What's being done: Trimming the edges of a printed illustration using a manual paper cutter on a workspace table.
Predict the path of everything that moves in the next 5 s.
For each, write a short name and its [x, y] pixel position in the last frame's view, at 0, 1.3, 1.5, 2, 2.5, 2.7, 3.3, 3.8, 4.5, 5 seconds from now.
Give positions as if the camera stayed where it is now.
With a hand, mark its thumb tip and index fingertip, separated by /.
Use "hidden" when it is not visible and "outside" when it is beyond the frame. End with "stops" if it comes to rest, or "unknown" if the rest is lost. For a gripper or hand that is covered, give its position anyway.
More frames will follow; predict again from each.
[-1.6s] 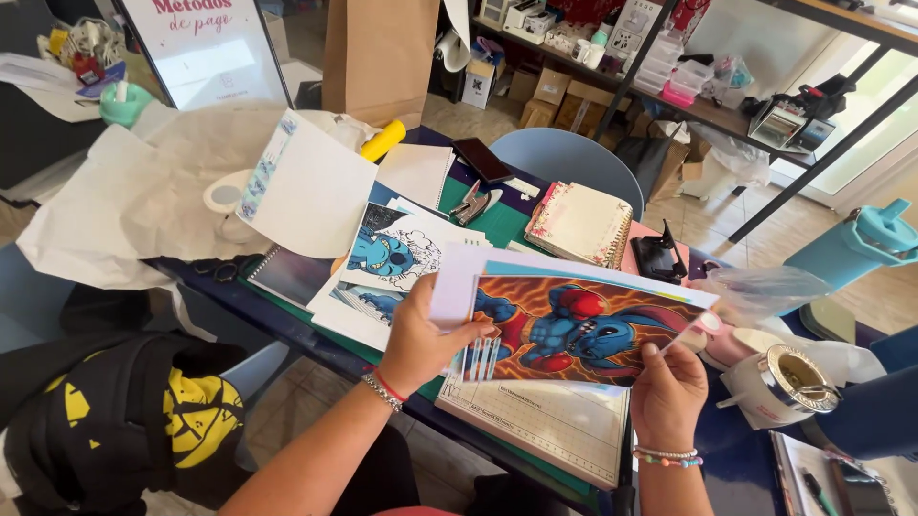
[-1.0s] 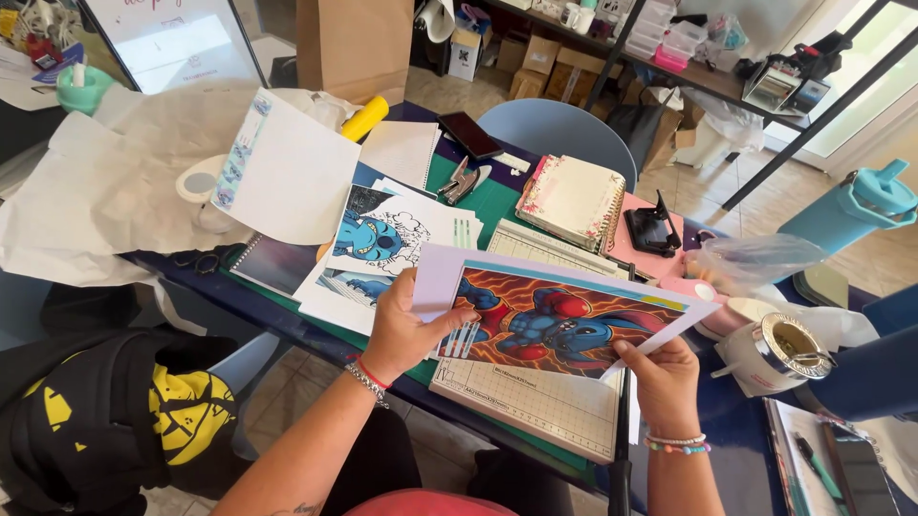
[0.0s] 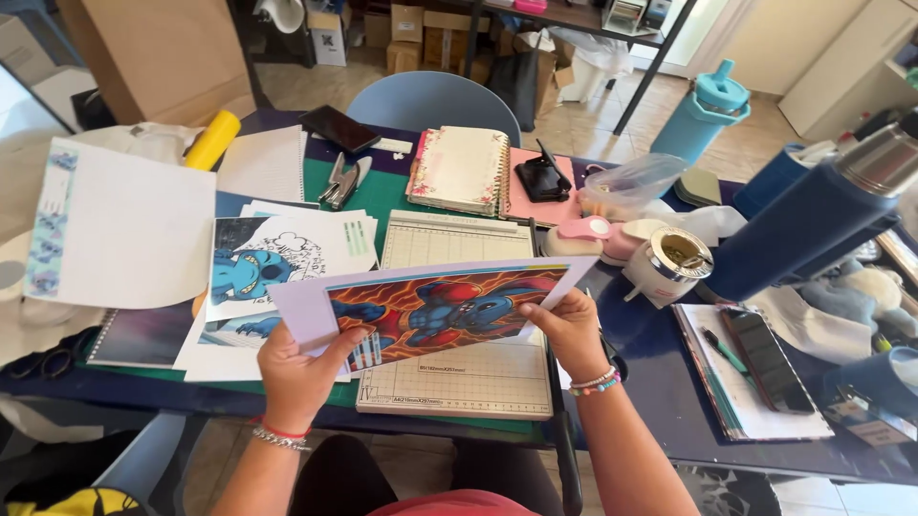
stack of printed sheets with boxing Stitch illustration: [435, 311] [465, 308] [462, 306] [444, 317] [440, 324] stops
right hand: [516, 308]/[526, 292] [542, 314]/[547, 299] [542, 314]/[546, 298] [529, 321]/[541, 314] [520, 322]/[531, 308] [520, 323]/[531, 308] [532, 328]/[532, 309] [534, 330]/[543, 321] [523, 323]/[533, 313] [523, 325]/[533, 315]

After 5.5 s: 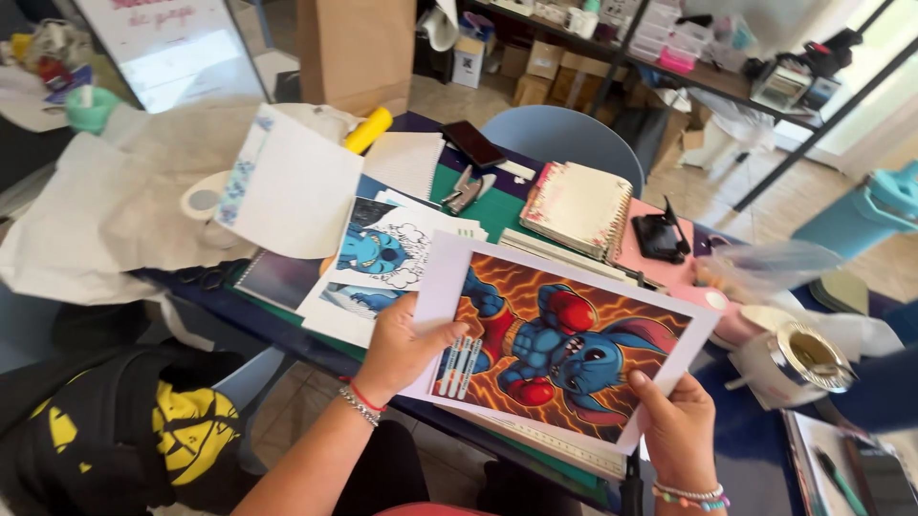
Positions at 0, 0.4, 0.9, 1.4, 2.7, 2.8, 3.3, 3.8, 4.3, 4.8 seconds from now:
stack of printed sheets with boxing Stitch illustration: [556, 341] [558, 342] [542, 328] [520, 355] stops
left hand: [464, 331]/[455, 308] [465, 329]/[452, 312] [470, 317]/[459, 305] [461, 333]/[437, 277] [561, 443]/[585, 366] stops
right hand: [634, 377]/[639, 369] [637, 374]/[644, 366] [618, 358]/[626, 351] [583, 373]/[613, 372] [588, 433]/[614, 393] stops

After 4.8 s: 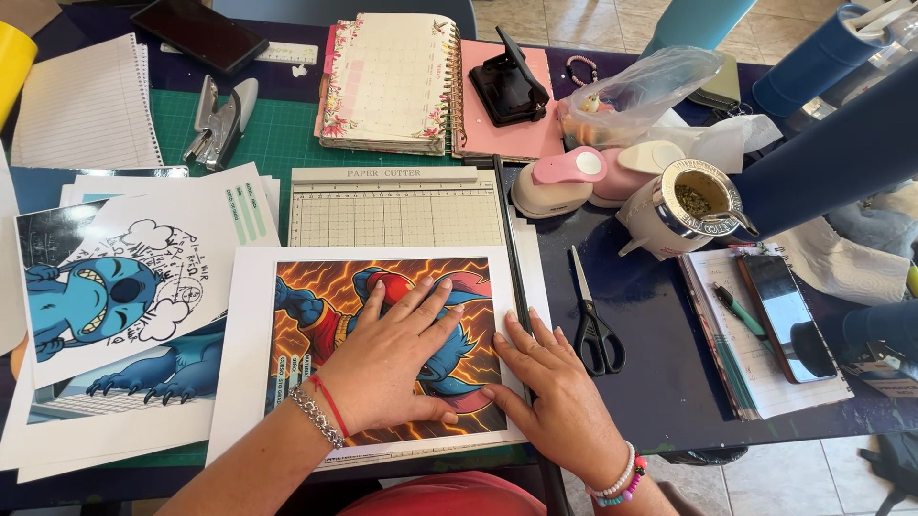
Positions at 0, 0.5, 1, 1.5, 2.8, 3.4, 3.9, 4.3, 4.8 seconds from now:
stack of printed sheets with boxing Stitch illustration: [372, 347] [372, 348] [374, 332] [373, 332] [372, 333] [368, 336] [384, 313] [387, 304] [386, 297]
black paper cutter blade arm: [528, 344] [528, 344] [528, 344] [528, 344] [528, 344] [542, 362] [601, 333] [595, 353] [588, 357]
left hand: [459, 420]/[461, 310] [460, 406]/[462, 299] [456, 405]/[457, 297] [456, 405]/[457, 297] [415, 404]/[421, 295] [475, 406]/[474, 291] [501, 374]/[490, 268] [507, 362]/[496, 263] [510, 357]/[498, 259]
right hand: [486, 393]/[494, 336] [488, 381]/[490, 330] [489, 369]/[490, 320] [493, 369]/[489, 320] [499, 365]/[492, 320] [575, 504]/[566, 489] [635, 461]/[688, 450] [612, 474]/[658, 468] [603, 490]/[644, 481]

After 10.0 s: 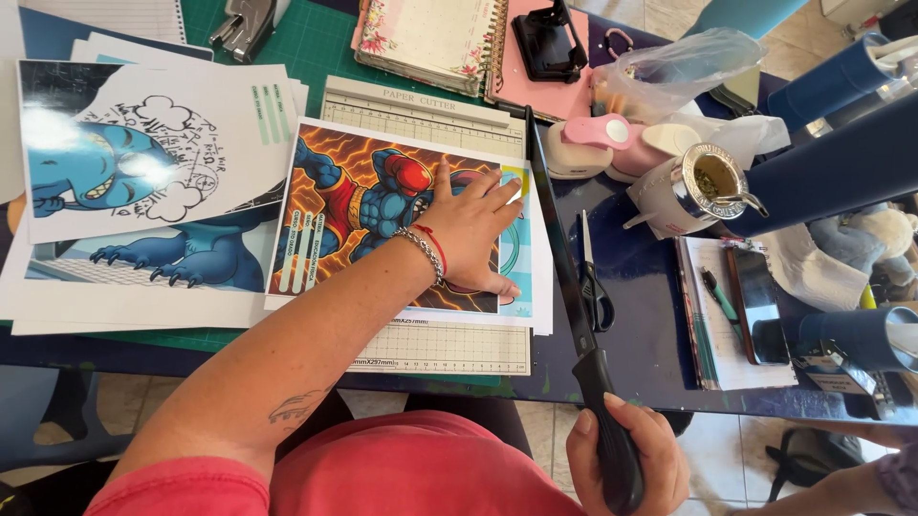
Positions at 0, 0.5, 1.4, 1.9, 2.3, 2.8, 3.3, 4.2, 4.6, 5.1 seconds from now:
stack of printed sheets with boxing Stitch illustration: [410, 225] [411, 225] [416, 231] [417, 234] [415, 232] [421, 234] [402, 241] [430, 285] [474, 306] [453, 269]
black paper cutter blade arm: [577, 307] [578, 309] [555, 315] [545, 305] [541, 304] [564, 323] [634, 259] [605, 298] stops
left hand: [520, 297]/[523, 205] [520, 298]/[524, 205] [521, 304]/[524, 197] [521, 306]/[524, 198] [518, 308]/[524, 198] [519, 305]/[527, 201] [524, 288]/[494, 186] [441, 247]/[426, 193] [439, 314]/[386, 261] [379, 339]/[383, 298]
right hand: [589, 411]/[616, 404] [589, 412]/[619, 406] [550, 429]/[573, 419] [539, 430]/[558, 419] [533, 429]/[553, 424] [557, 425]/[584, 411] [653, 324]/[728, 294] [508, 410]/[532, 392] [548, 362]/[574, 312] [536, 285]/[548, 262]

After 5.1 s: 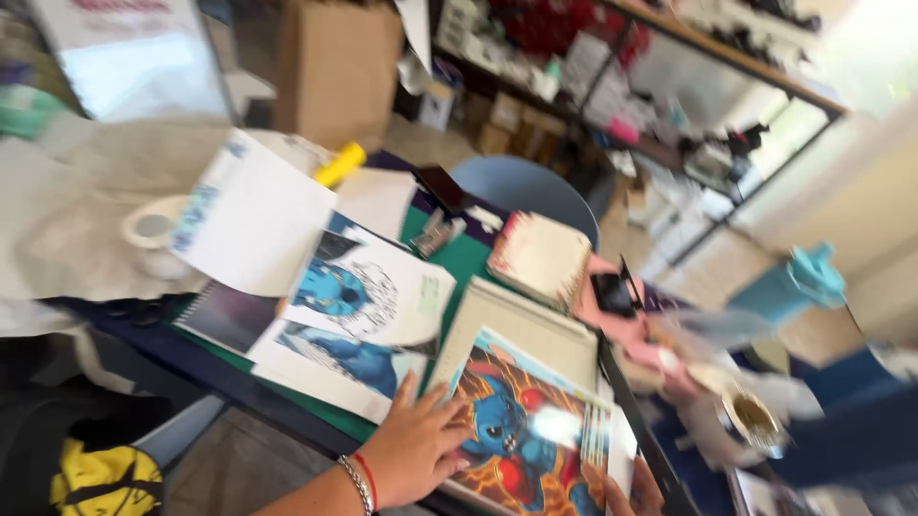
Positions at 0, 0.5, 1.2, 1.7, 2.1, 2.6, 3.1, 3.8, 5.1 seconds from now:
stack of printed sheets with boxing Stitch illustration: [528, 430] [514, 436] [503, 423] [511, 408] [507, 405] [507, 404] [506, 396] stops
left hand: [468, 463]/[474, 433] [455, 423]/[461, 389] [463, 407]/[460, 362] [457, 378]/[459, 342] [586, 446]/[588, 399] [603, 448]/[594, 381] stops
right hand: [594, 470]/[604, 455] [606, 461]/[629, 440] [598, 471]/[620, 450] [602, 464]/[621, 444] [607, 447]/[620, 435] [608, 449]/[620, 441] [608, 449]/[617, 428] [605, 444]/[618, 425] [613, 438]/[620, 433]

